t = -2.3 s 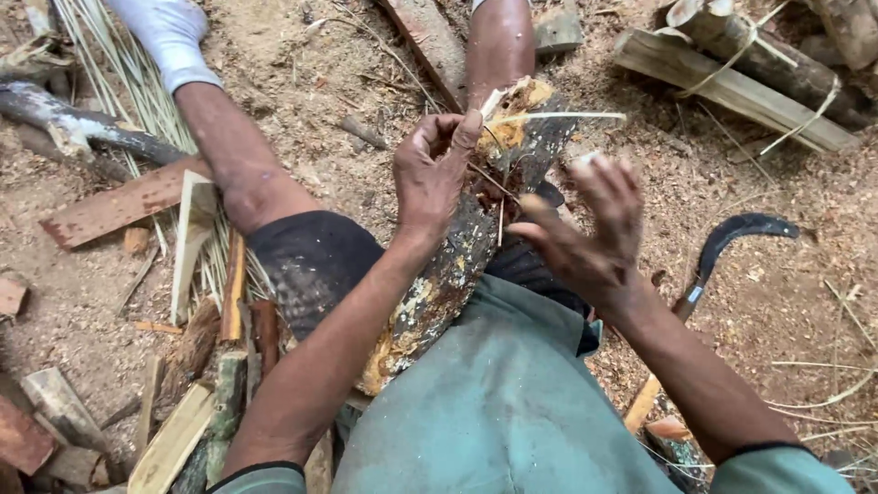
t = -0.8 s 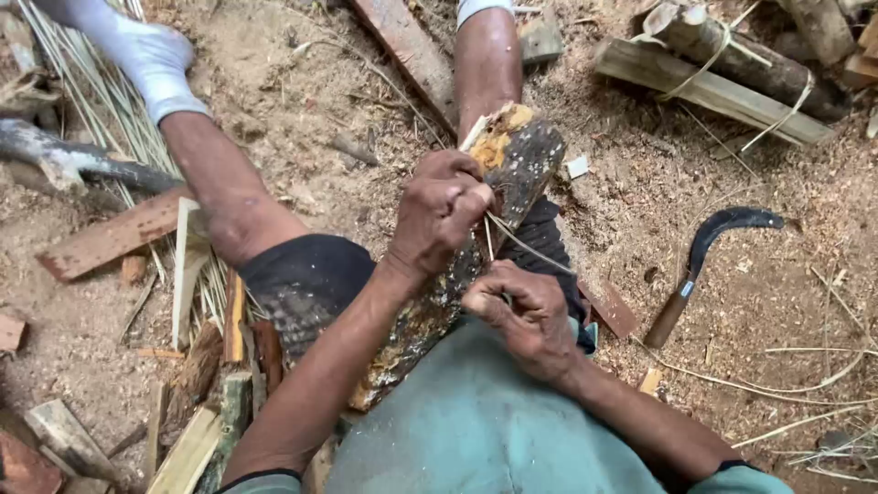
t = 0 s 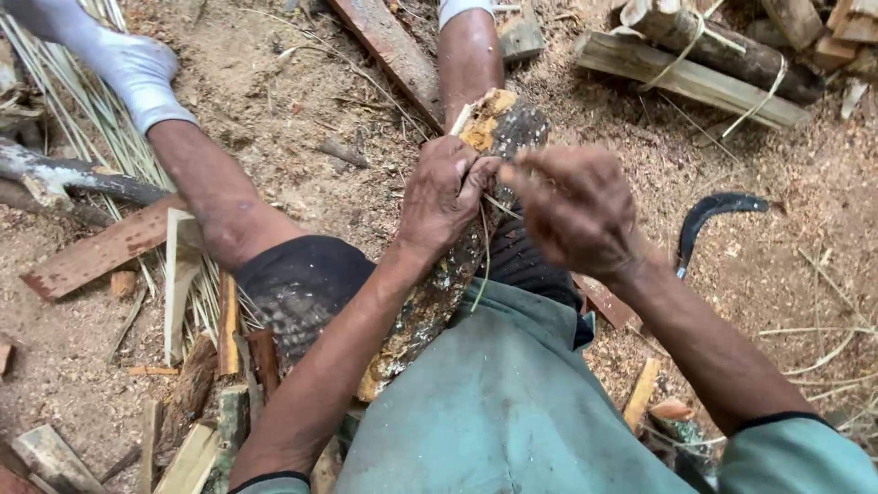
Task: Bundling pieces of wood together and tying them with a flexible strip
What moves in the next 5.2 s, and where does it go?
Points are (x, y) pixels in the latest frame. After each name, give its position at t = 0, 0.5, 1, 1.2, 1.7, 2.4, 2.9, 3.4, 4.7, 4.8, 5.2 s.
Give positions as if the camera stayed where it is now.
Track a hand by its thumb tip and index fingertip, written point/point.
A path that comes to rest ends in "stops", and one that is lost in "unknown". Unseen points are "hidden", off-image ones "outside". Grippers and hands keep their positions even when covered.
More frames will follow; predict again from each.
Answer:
bundle of bark-covered wood pieces: (443, 254) (441, 249) (444, 256) (448, 253) (454, 252) (461, 249) (455, 244) stops
short pale binding strip: (487, 209) (484, 220) (508, 189) (507, 190) (500, 189) (504, 194) (498, 189) (499, 190) (505, 195) (501, 203) (502, 210)
left hand: (493, 161)/(469, 180) (487, 203)/(484, 201) (501, 205)/(503, 177) (504, 196)/(504, 178) (500, 188)/(497, 171) (506, 184)/(499, 174) (496, 181)/(492, 165) (506, 184)/(502, 171) (505, 186)/(518, 161) (500, 187)/(514, 169) (503, 192)/(503, 181)
right hand: (535, 187)/(508, 172) (509, 276)/(474, 273) (535, 124)/(544, 117) (538, 129)/(559, 114) (534, 165)/(528, 158) (523, 176)/(525, 168) (513, 175)/(523, 175) (524, 184)/(529, 186) (518, 192)/(525, 181) (516, 196)/(515, 190) (494, 235)/(509, 219)

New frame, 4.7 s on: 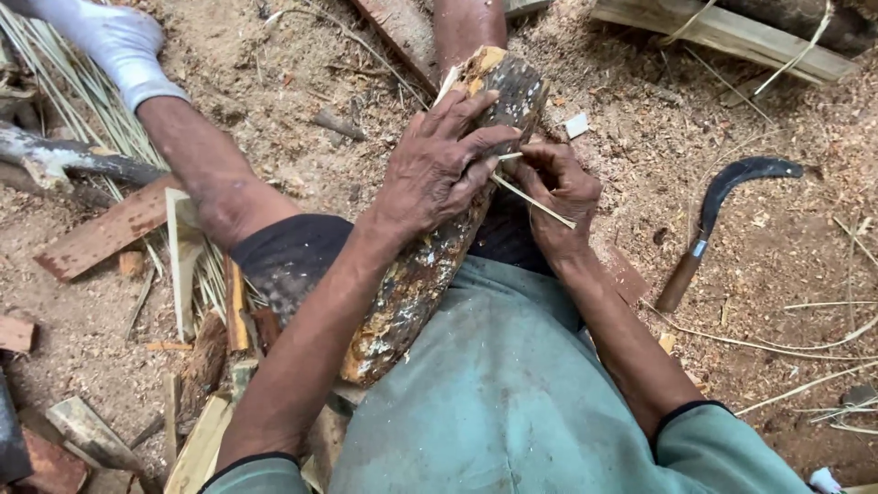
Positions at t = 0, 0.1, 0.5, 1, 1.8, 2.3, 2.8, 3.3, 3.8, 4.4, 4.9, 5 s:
bundle of bark-covered wood pieces: (439, 222) (437, 225) (442, 222) (442, 223) (440, 226) (436, 235) (435, 238) (397, 238) (442, 233) (419, 250) (281, 125) (374, 185)
short pale binding strip: (497, 172) (494, 181) (496, 188) (496, 189) (495, 189) (491, 203) (499, 210) (446, 177) hidden hidden hidden hidden
left hand: (496, 162)/(510, 134) (492, 163)/(507, 143) (495, 168)/(496, 156) (491, 169)/(494, 157) (494, 171)/(495, 157) (494, 202)/(495, 183) (495, 210)/(486, 193) (363, 240)/(370, 162) (344, 257)/(344, 199) (311, 367)/(298, 323) (319, 230)/(308, 200) (245, 176)/(239, 98)
right hand: (512, 168)/(517, 156) (510, 172)/(508, 166) (487, 214)/(504, 196) (489, 218)/(504, 199) (489, 216)/(491, 219) (482, 238)/(486, 238) (524, 233)/(550, 233) (536, 291)/(549, 264) (481, 275)/(388, 224) (498, 233)/(400, 181) (414, 310)/(425, 111) (404, 352)/(484, 103)

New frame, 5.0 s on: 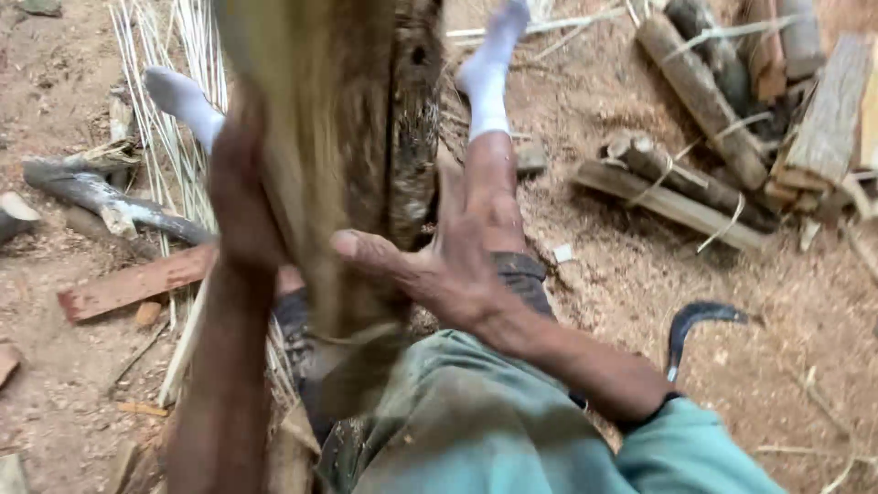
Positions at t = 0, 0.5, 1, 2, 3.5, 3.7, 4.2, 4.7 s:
bundle of bark-covered wood pieces: (343, 178) (418, 363) (404, 339) (504, 329) (447, 332) (448, 331) (447, 329) (426, 336)
short pale binding strip: hidden (369, 402) (379, 351) (497, 348) (439, 347) (437, 344) (432, 347) (399, 348)
handful of thin pale strips: hidden hidden hidden hidden (213, 233) (213, 247) (108, 299) (236, 213)
flat reddish plank: (137, 284) (137, 284) (137, 284) (136, 354) (160, 360) (160, 360) (153, 366) (159, 314)
pale wedge-shaped wood piece: (185, 343) (185, 343) (185, 343) (117, 428) (142, 428) stops
left hand: (252, 160)/(264, 117) (435, 283)/(456, 286) (344, 248)/(320, 220) (260, 325)/(255, 308) (248, 289)/(226, 302) (219, 291)/(225, 303) (124, 293)/(118, 289) (209, 250)/(229, 242)
right hand: (342, 264)/(426, 145) (551, 397)/(532, 361) (451, 262)/(457, 228) (567, 245)/(552, 234) (492, 253)/(500, 237) (493, 250)/(499, 234) (494, 250)/(498, 235) (472, 252)/(483, 231)

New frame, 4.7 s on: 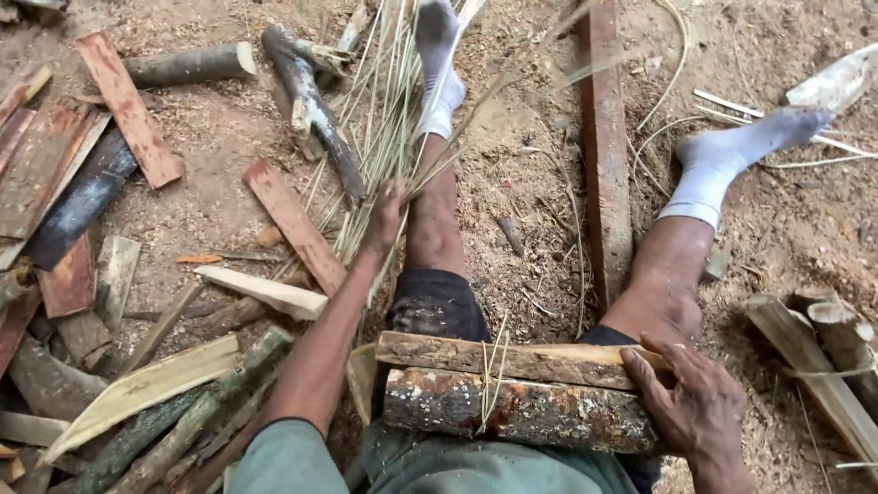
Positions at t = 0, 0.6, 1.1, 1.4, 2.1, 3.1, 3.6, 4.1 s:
bundle of bark-covered wood pieces: (521, 391) (514, 384) (513, 390) (546, 407) (543, 341) (586, 366) (604, 355) (545, 384)
short pale binding strip: (490, 381) (477, 376) (473, 370) (468, 400) (475, 338) (522, 389) (526, 376) (447, 379)
long pale binding strip: hidden hidden hidden hidden (701, 484) outside (716, 491) (713, 433)
handful of thin pale strips: (432, 165) (357, 117) (813, 310) (825, 491) (869, 468) stops
left hand: (398, 183)/(411, 184) (349, 128)/(351, 147) (820, 304)/(793, 280) (806, 458)/outside (592, 301)/(560, 286) (670, 312)/(609, 306) (690, 316)/(630, 293) (593, 310)/(585, 324)
right hand: (629, 357)/(645, 342) (621, 359)/(636, 339) (609, 368)/(640, 349) (616, 376)/(633, 358) (646, 472)/(674, 473) outside unknown

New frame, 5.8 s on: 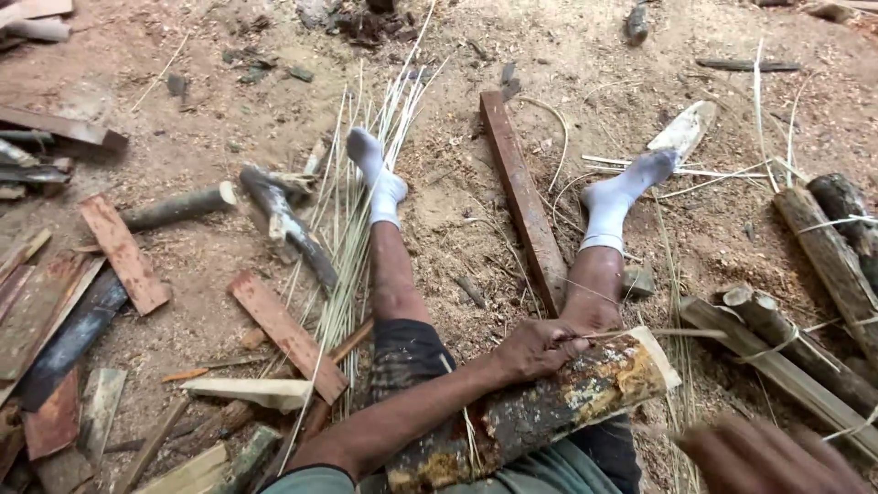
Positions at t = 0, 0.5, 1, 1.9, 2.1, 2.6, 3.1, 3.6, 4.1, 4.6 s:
bundle of bark-covered wood pieces: (528, 409) (507, 398) (508, 385) (528, 374) (511, 350) (491, 325) (510, 321) (496, 322) (489, 327) (483, 360)
short pale binding strip: (469, 432) (451, 404) (441, 403) (455, 366) (439, 358) (418, 342) (437, 361) (432, 319) (436, 317) (440, 359)
long pale binding strip: (631, 333) (585, 355) (550, 333) (564, 339) (548, 305) (527, 267) (534, 283) (534, 282) (548, 291) (558, 326)
left hand: (580, 343)/(589, 344) (567, 337)/(565, 331) (553, 338)/(568, 326) (541, 268)/(557, 292) (534, 217)/(543, 242) (543, 206)/(545, 216) (543, 289)/(540, 290) (537, 287)/(532, 293) (543, 284)/(537, 287) (562, 341)/(558, 338)
right hand: (701, 452)/(695, 434) (563, 245)/(557, 253) (608, 391)/(600, 364) (601, 387)/(564, 399) (568, 316)/(558, 338) (540, 283)/(535, 318) (531, 313)/(533, 332) (549, 305)/(539, 317) (557, 266)/(546, 278) (568, 355)/(550, 339)

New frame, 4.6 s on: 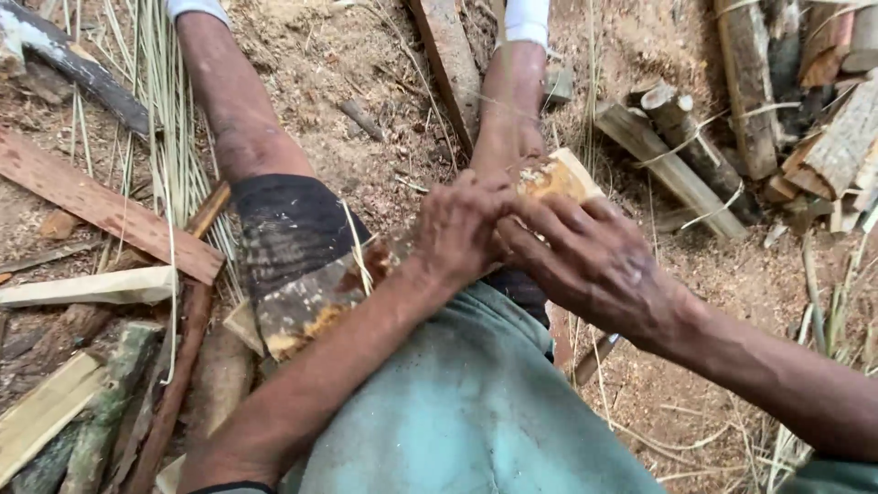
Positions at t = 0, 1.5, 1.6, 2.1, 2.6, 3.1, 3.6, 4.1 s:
bundle of bark-covered wood pieces: (418, 261) (417, 264) (418, 263) (416, 262) (416, 252) (425, 240) (420, 243) (428, 240)
long pale binding strip: (508, 206) (548, 241) (538, 244) (571, 213) (538, 225) (555, 224) (561, 194) (554, 224)
left hand: (508, 221)/(504, 217) (512, 221)/(513, 219) (515, 221)/(512, 221) (518, 220)/(512, 223) (519, 220)/(512, 220) (522, 212)/(515, 208) (527, 207)/(514, 207) (519, 209)/(515, 210)
right hand: (530, 251)/(509, 233) (580, 266)/(571, 264) (557, 279)/(553, 283) (590, 202)/(596, 198) (556, 217)/(556, 219) (617, 241)/(603, 240) (556, 168)/(569, 160) (608, 266)/(599, 251)

